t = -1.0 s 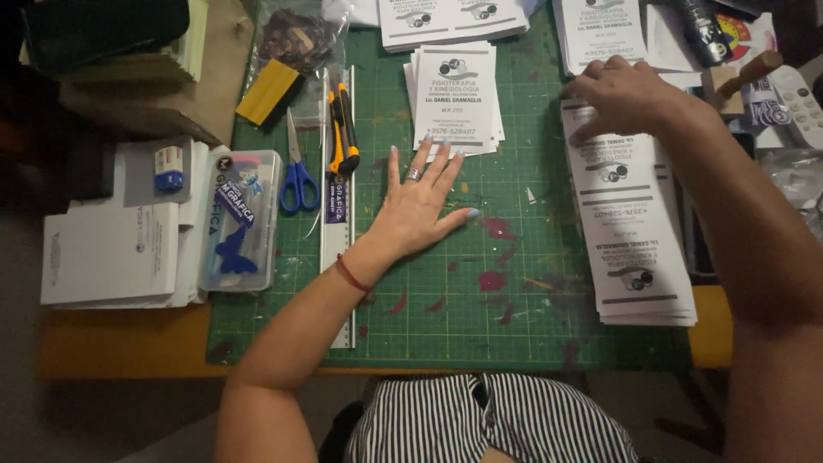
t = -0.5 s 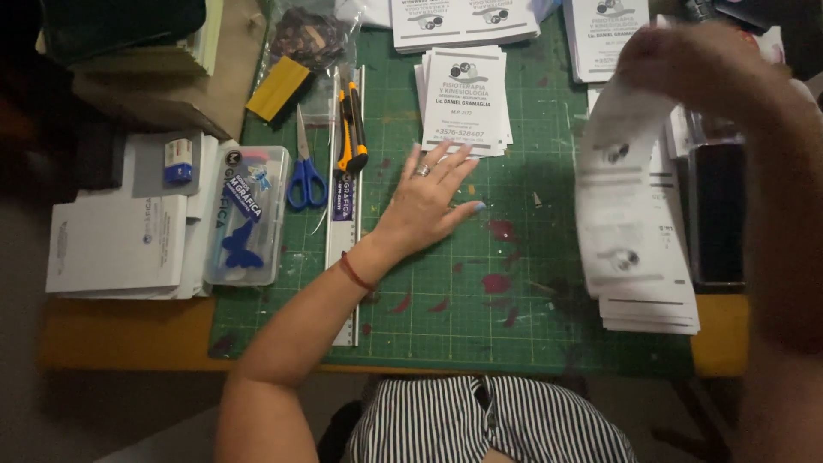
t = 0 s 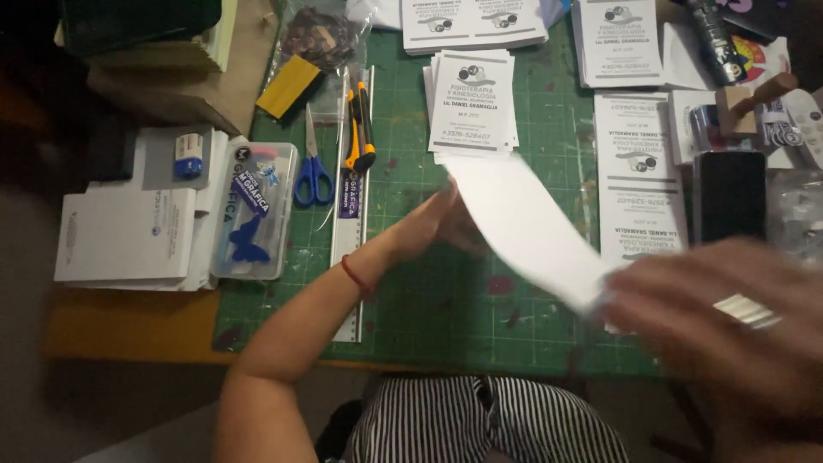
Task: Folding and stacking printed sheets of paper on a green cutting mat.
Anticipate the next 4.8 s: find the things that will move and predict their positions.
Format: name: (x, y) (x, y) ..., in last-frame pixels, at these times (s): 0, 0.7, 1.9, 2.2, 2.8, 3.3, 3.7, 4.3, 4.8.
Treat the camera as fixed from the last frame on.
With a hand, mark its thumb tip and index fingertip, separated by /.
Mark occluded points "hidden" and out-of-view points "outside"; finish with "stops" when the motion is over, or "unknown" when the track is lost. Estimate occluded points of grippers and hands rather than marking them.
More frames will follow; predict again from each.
printed white paper sheet: (527, 231) (519, 226) (495, 177) (495, 177) (497, 180) (496, 181) (495, 179) (495, 181) (502, 174)
left hand: (457, 185)/(502, 196) (466, 189)/(494, 187) (469, 179)/(460, 147) (468, 178)/(459, 147) (473, 180)/(466, 151) (473, 179)/(465, 153) (471, 178)/(463, 153) (469, 170)/(464, 149) (462, 161)/(459, 153)
right hand: (620, 334)/(603, 291) (566, 177)/(559, 168) (540, 186)/(535, 191) (544, 184)/(534, 190) (552, 177)/(538, 187) (553, 176)/(539, 187) (552, 176)/(538, 188) (546, 180)/(537, 189) (553, 172)/(548, 185)

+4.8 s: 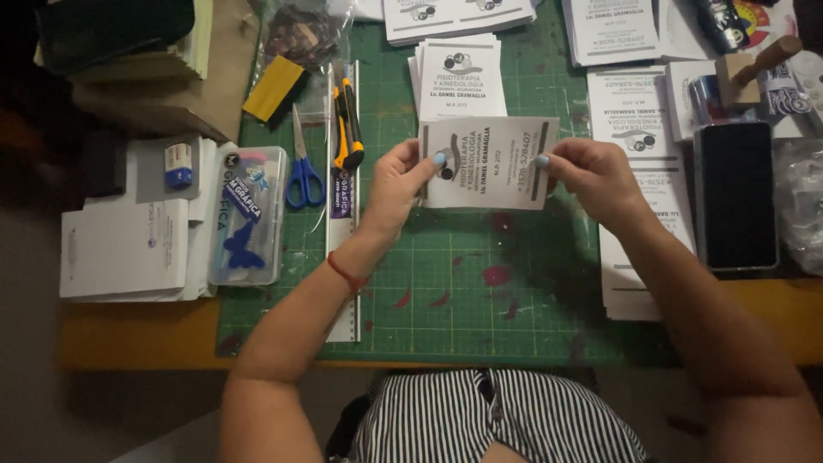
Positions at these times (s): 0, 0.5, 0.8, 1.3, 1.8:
printed white paper sheet: (489, 163) (489, 168) (512, 254) (512, 308) (511, 293)
left hand: (446, 154)/(444, 145) (431, 146)/(436, 148) (473, 205)/(477, 211) (493, 250)/(498, 252) (489, 236)/(490, 243)
right hand: (540, 159)/(537, 172) (543, 165)/(538, 170) (539, 196)/(524, 169) (494, 226)/(501, 242) (508, 207)/(516, 223)

